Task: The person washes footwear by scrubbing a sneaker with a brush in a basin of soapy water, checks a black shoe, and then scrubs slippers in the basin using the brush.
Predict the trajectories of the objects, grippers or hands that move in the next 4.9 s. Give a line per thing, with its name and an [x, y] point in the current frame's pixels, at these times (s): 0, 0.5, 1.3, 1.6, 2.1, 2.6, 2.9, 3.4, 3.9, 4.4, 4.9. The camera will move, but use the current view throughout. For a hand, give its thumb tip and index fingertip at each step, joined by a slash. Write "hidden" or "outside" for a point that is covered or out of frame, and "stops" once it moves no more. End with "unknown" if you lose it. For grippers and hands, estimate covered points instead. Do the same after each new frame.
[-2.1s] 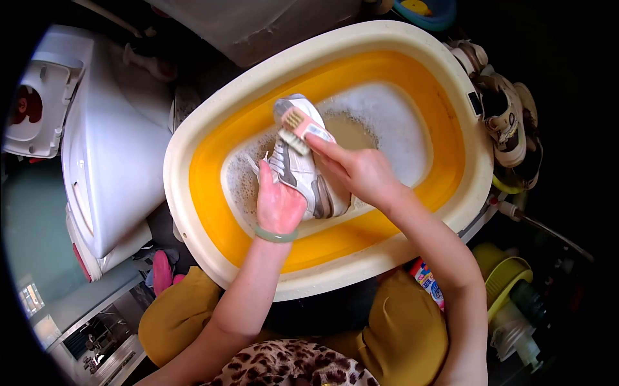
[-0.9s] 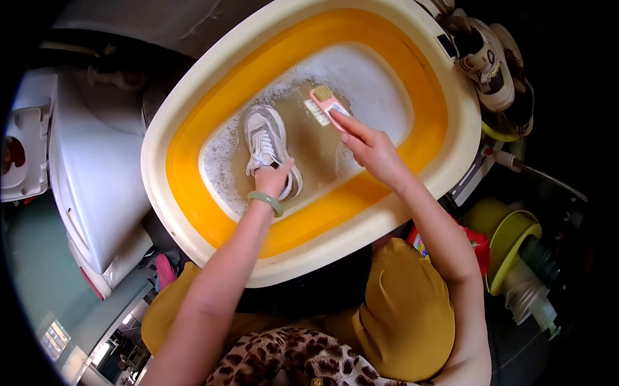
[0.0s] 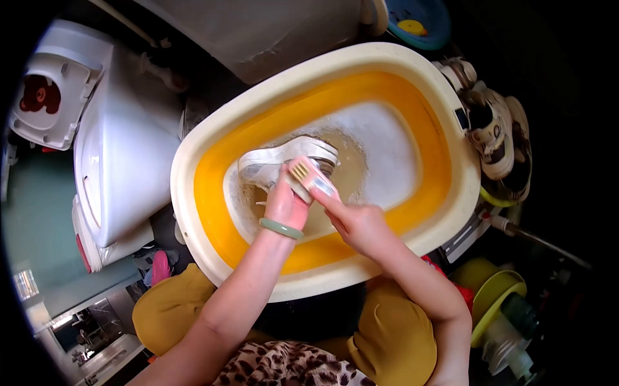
white and grey sneaker: [287, 161] [280, 160] [286, 158] [282, 153] [284, 161] [282, 160] [294, 151] [296, 153] [281, 147] [270, 161] [268, 171]
pink scrubbing brush: [310, 179] [314, 187] [307, 192] [294, 157] [296, 199] [295, 181] [282, 154] [308, 196] [301, 181] [300, 185] [265, 150]
left hand: [274, 148]/[293, 144] [269, 150]/[288, 145] [261, 156]/[281, 147] [254, 150]/[275, 140] [261, 155]/[282, 146] [261, 160]/[280, 153] [254, 148]/[275, 136] [256, 150]/[276, 143] [241, 148]/[261, 137] [230, 151]/[240, 135] [228, 148]/[245, 130]
right hand: [324, 201]/[308, 179] [329, 200]/[306, 180] [321, 204]/[305, 185] [306, 176]/[293, 154] [314, 204]/[295, 188] [318, 200]/[301, 182] [297, 174]/[283, 150] [331, 205]/[312, 191] [328, 195]/[308, 178] [325, 194]/[311, 174] [302, 175]/[281, 147]

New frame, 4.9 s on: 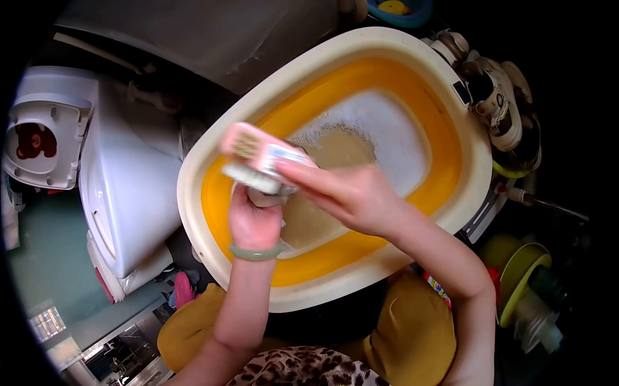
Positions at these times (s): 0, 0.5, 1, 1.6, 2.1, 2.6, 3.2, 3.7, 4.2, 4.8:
white and grey sneaker: [273, 179] [292, 193] [296, 192] [300, 182] [294, 175] [304, 195] [294, 176] [288, 175] [282, 196] [289, 176]
pink scrubbing brush: [263, 159] [285, 173] [289, 152] [314, 219] [324, 192] [304, 161] [297, 195] [308, 195] [276, 169] [281, 183]
left hand: [229, 162]/[242, 141] [260, 168]/[271, 154] [265, 166]/[269, 157] [269, 171]/[271, 163] [289, 176]/[288, 169] [283, 171]/[282, 161] [256, 168]/[258, 161] [253, 167]/[262, 158] [243, 169]/[256, 154] [241, 167]/[251, 150]
right hand: [305, 179]/[278, 154] [317, 189]/[293, 165] [310, 173]/[291, 147] [342, 231]/[320, 214] [347, 211]/[329, 190] [325, 178]/[306, 156] [327, 214]/[305, 195] [334, 211]/[313, 193] [303, 186]/[281, 163] [314, 196]/[289, 182]

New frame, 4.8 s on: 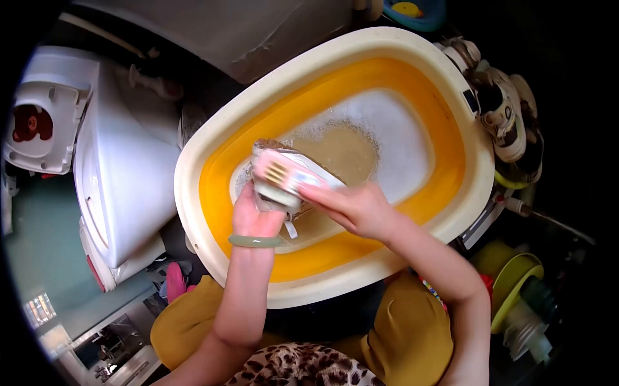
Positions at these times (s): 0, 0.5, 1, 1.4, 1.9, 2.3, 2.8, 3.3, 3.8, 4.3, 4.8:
white and grey sneaker: [293, 172] [291, 173] [288, 172] [288, 172] [301, 174] [288, 169] [294, 187] [297, 178] [296, 179] [295, 182] [293, 184]
pink scrubbing brush: [286, 179] [301, 195] [314, 197] [319, 200] [297, 185] [329, 193] [315, 169] [316, 183] [314, 196] [308, 214] [303, 217]
left hand: [244, 160]/[255, 142] [245, 158]/[256, 142] [243, 158]/[254, 145] [242, 155]/[252, 145] [258, 164]/[272, 150] [254, 159]/[269, 150] [303, 176]/[307, 174] [314, 193]/[314, 184] [278, 179]/[288, 177] [261, 176]/[277, 173] [260, 177]/[281, 170]
right hand: [319, 194]/[296, 179] [324, 207]/[303, 193] [334, 208]/[315, 195] [336, 212]/[319, 197] [327, 205]/[304, 187] [349, 211]/[329, 190] [329, 187]/[316, 162] [327, 193]/[315, 175] [326, 202]/[311, 183] [322, 222]/[303, 208] [318, 221]/[300, 210]

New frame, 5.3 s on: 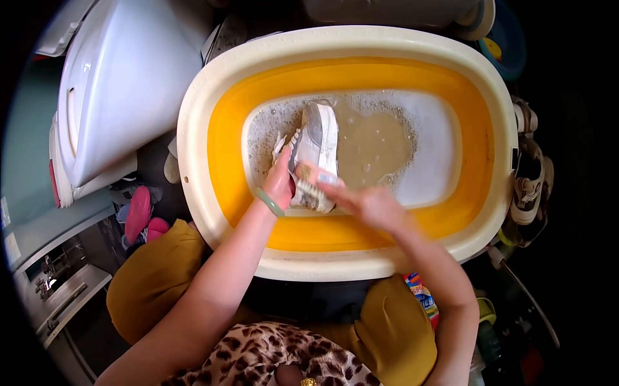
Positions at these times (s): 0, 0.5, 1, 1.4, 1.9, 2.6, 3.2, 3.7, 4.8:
white and grey sneaker: [314, 154] [312, 156] [312, 156] [314, 151] [317, 156] [327, 156] [321, 155] [320, 156] [312, 150]
pink scrubbing brush: [315, 181] [318, 159] [319, 157] [308, 176] [316, 151] [330, 144] [326, 169] [330, 125] [312, 170]
left hand: [279, 130]/[296, 130] [282, 123]/[297, 124] [283, 120]/[297, 122] [276, 119]/[295, 119] [283, 115]/[301, 116] [304, 110]/[320, 108] [286, 116]/[306, 117] [289, 114]/[310, 114] [278, 114]/[294, 115]
right hand: [334, 188]/[317, 173] [338, 168]/[323, 152] [339, 166]/[325, 149] [321, 180]/[307, 164] [333, 158]/[323, 141] [334, 161]/[326, 138] [332, 184]/[323, 165] [340, 148]/[330, 128] [326, 171]/[312, 148]

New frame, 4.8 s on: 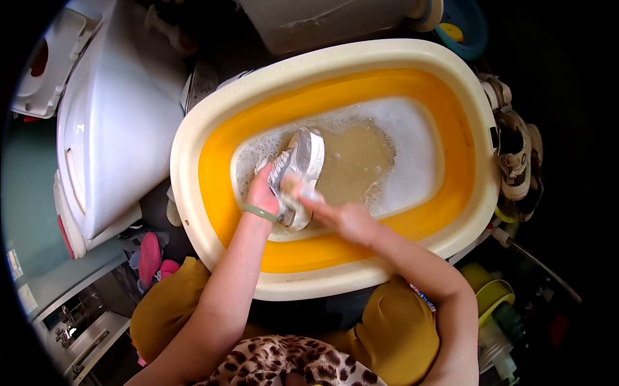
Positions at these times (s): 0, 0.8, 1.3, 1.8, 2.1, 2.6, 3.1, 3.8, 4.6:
white and grey sneaker: [298, 174] [295, 176] [316, 171] [340, 176] [336, 178] [336, 173] [336, 166] [334, 169] [332, 159]
pink scrubbing brush: [300, 192] [315, 123] [377, 140] [334, 191] [341, 167] [351, 176] [342, 193] [346, 152] [335, 170]
left hand: [260, 147]/[275, 144] [265, 148]/[279, 144] [315, 166]/[315, 152] [308, 153]/[324, 151] [311, 157]/[325, 152] [302, 154]/[320, 151] [299, 148]/[320, 143] [298, 145]/[322, 134] [305, 142]/[317, 134]
right hand: [314, 191]/[296, 172] [327, 130]/[306, 109] [377, 160]/[374, 134] [337, 208]/[327, 183] [349, 181]/[341, 158] [359, 192]/[354, 168] [350, 202]/[339, 187] [350, 165]/[342, 147] [344, 179]/[333, 162]

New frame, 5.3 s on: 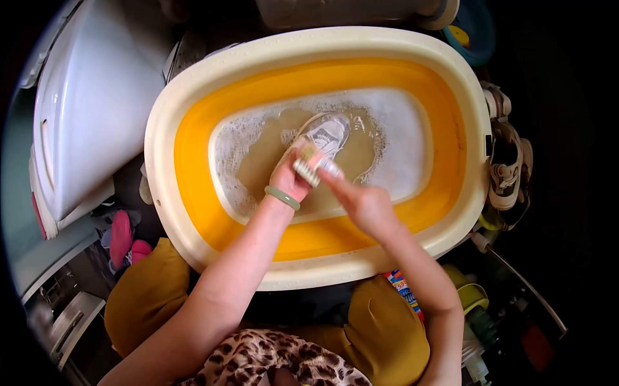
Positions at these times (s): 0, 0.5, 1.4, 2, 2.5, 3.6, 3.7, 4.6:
white and grey sneaker: [317, 145] [314, 148] [311, 154] [320, 147] [322, 155] [330, 156] [326, 161] [334, 167]
pink scrubbing brush: [314, 164] [316, 167] [342, 133] [319, 166] [365, 126] [379, 124] [363, 125] [299, 176]
left hand: [287, 130]/[300, 124] [288, 132]/[299, 128] [284, 132]/[301, 124] [286, 124]/[308, 122] [293, 123]/[318, 120] [304, 131]/[323, 126] [311, 141]/[325, 138] [328, 164]/[326, 157]
right hand: [332, 176]/[317, 159] [329, 180]/[315, 166] [351, 142]/[339, 126] [335, 175]/[322, 159] [367, 144]/[359, 125] [378, 135]/[373, 117] [366, 147]/[361, 126] [318, 188]/[304, 169]

